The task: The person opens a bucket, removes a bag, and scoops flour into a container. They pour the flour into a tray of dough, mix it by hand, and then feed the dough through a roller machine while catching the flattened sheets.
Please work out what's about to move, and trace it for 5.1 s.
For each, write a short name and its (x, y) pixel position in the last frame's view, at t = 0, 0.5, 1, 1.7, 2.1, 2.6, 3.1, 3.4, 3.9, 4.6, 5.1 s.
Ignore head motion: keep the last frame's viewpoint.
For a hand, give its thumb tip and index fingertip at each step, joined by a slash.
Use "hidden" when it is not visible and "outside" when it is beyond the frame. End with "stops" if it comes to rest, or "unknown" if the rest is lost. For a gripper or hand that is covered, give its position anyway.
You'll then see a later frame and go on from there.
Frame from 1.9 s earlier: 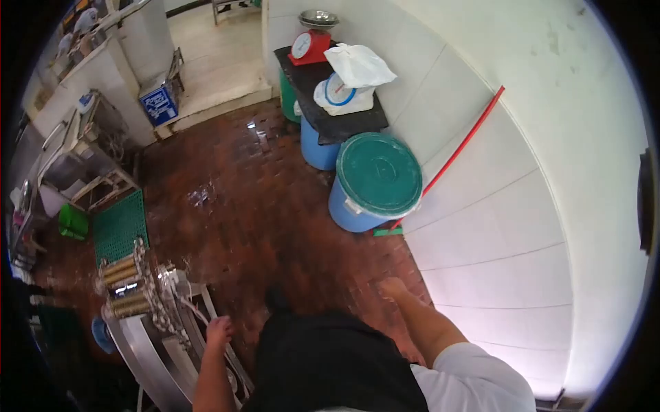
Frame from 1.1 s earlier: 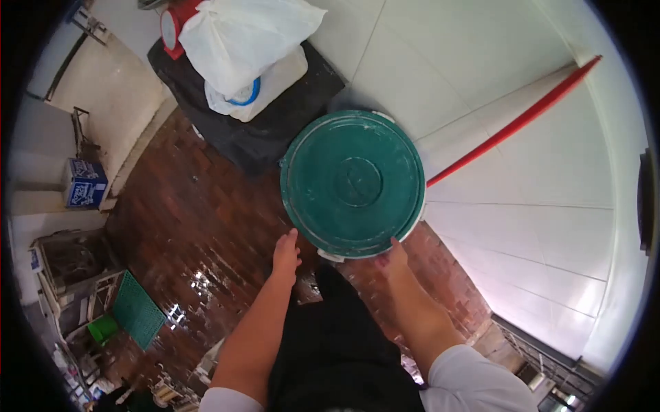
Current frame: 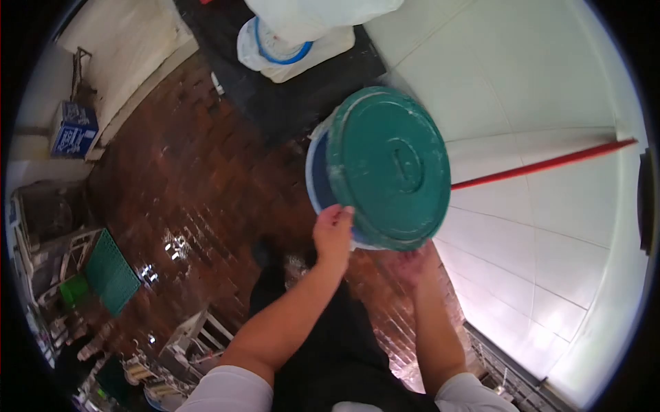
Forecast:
round green bucket lid: (390, 168) (413, 160) (379, 173) (348, 123) stops
blue-rimmed scale wrapped in white plastic bag: (304, 26) (304, 26) (304, 26) (304, 26) (304, 26) (315, 9) (366, 12) (426, 109) (441, 151) (405, 102) (405, 102)
black plastic cover sheet: (284, 88) (284, 88) (284, 88) (284, 88) (284, 88) (284, 88) (284, 88) (284, 88) (284, 88) (275, 29) outside
left hand: (350, 208)/(342, 204) (419, 224)/(404, 198) (334, 216)/(326, 220) (241, 153)/(251, 166) outside outside outside (407, 27)/(412, 46) (430, 71)/(431, 92) (253, 85)/(253, 105) (242, 29)/(249, 46)
right hand: (423, 234)/(406, 238) (457, 237)/(445, 242) (395, 240)/(387, 243) (412, 219)/(402, 224) (392, 23)/(369, 35) outside (449, 26)/(433, 37) (496, 149)/(479, 144) (489, 201)/(475, 194) (346, 248)/(341, 255) (322, 213)/(318, 221)

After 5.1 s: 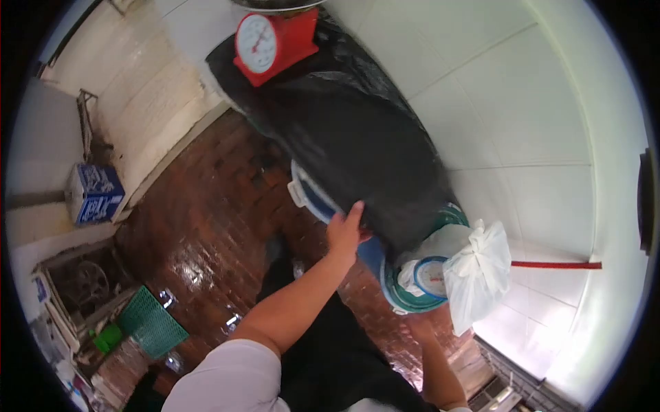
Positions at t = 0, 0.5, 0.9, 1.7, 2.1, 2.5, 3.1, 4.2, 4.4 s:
black plastic cover sheet: (345, 139) (350, 111) (310, 96) (305, 101) (301, 105) (303, 106) (292, 99) (322, 118) (336, 131)
white plastic scoop: hidden (338, 160) (338, 160) (338, 160) (351, 196) (341, 177) (360, 176) (361, 252) (353, 284)
left hand: (357, 200)/(359, 210) (383, 157)/(385, 177) (387, 166)/(402, 195) unknown
right hand: (404, 316)/(401, 319) (407, 287)/(404, 287) (337, 187)/(341, 184) unknown

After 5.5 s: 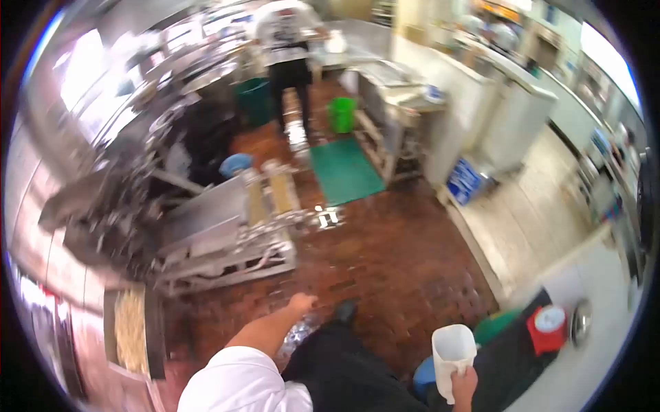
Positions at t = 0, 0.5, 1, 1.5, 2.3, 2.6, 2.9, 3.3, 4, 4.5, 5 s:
white plastic scoop: (453, 356) (354, 333) (209, 329) (158, 335) (127, 335) (126, 318) stops
left hand: (317, 302)/(313, 302) (245, 368)/(246, 370) (186, 398)/(191, 400) (163, 379)/(168, 381) (138, 368)/(143, 370) unknown
right hand: (454, 372)/(460, 370) (351, 350)/(359, 342) (196, 343)/(200, 333) (133, 324)/(134, 320) (96, 313)/(95, 308) unknown

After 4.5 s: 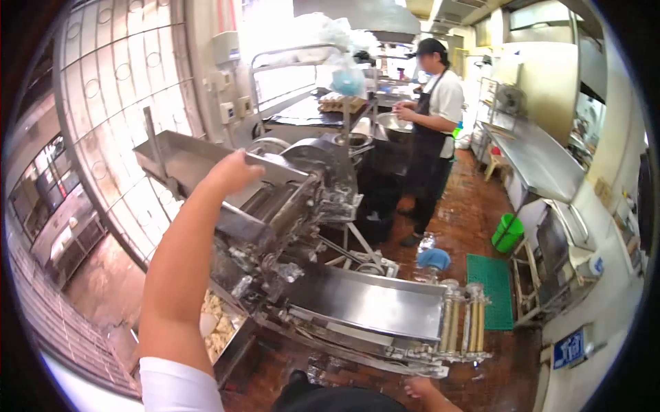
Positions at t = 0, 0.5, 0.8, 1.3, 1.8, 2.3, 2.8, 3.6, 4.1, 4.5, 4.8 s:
left hand: (261, 171)/(245, 158) (258, 218)/(241, 204) (257, 218)/(241, 206) (278, 212)/(265, 216) (279, 238)/(269, 221) outside (232, 406)/(237, 411) outside stops
right hand: (405, 380)/(404, 383) (415, 391)/(415, 393) (404, 376)/(405, 380) (414, 383)/(412, 387) (403, 368)/(403, 372) (376, 378)/(380, 382) (332, 388)/(337, 390) (353, 392)/(361, 396) (376, 394)/(378, 391) (361, 397)/(369, 394) (356, 395)/(363, 397)

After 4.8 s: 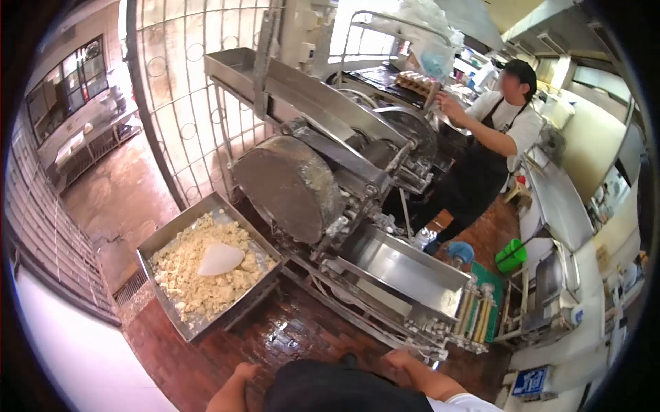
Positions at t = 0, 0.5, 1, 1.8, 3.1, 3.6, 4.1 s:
left hand: (260, 368)/(258, 367) (256, 367)/(257, 366) (256, 368)/(256, 370) (261, 361)/(264, 359) (337, 389)/(327, 389) (320, 405)/(308, 403) (350, 405)/(335, 404)
right hand: (381, 357)/(385, 361) (378, 359)/(383, 361) (381, 355)/(384, 358) (397, 393)/(400, 394) (442, 387)/(440, 390) (447, 365)/(445, 365) (446, 354)/(437, 358)

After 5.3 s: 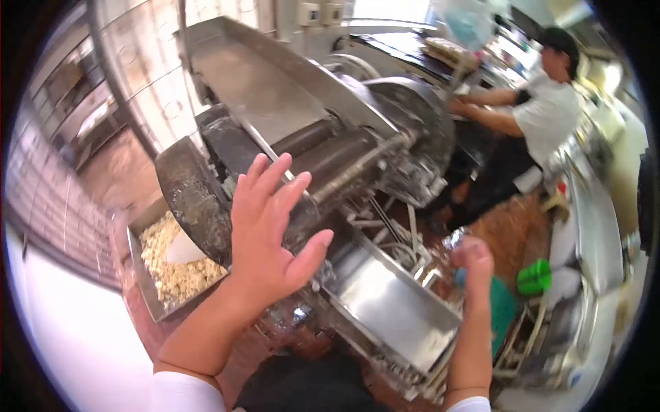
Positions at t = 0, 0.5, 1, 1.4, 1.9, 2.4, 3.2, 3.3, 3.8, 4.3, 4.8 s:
spoked metal flywheel: (349, 74) (349, 74) (344, 77) (345, 80) (344, 80) (341, 83) (341, 83) (341, 80) (349, 76) (357, 62) (386, 63)
left hand: (318, 232)/(304, 181) (302, 189)/(273, 148) (303, 183)/(276, 150) (298, 182)/(275, 147) (297, 190)/(273, 152) (306, 187)/(279, 150) (308, 180)/(276, 145) (309, 180)/(277, 145) (303, 174)/(275, 145) (298, 185)/(268, 152) (307, 182)/(287, 147)
right hand: (465, 244)/(461, 243) (405, 83)/(406, 78) (372, 86)/(377, 82) (389, 113)/(392, 108) (427, 134)/(428, 129) (422, 110)/(420, 101) (364, 76)/(373, 67) (366, 82)/(374, 75) (390, 122)/(396, 114) (429, 154)/(432, 146) (455, 192)/(458, 188)

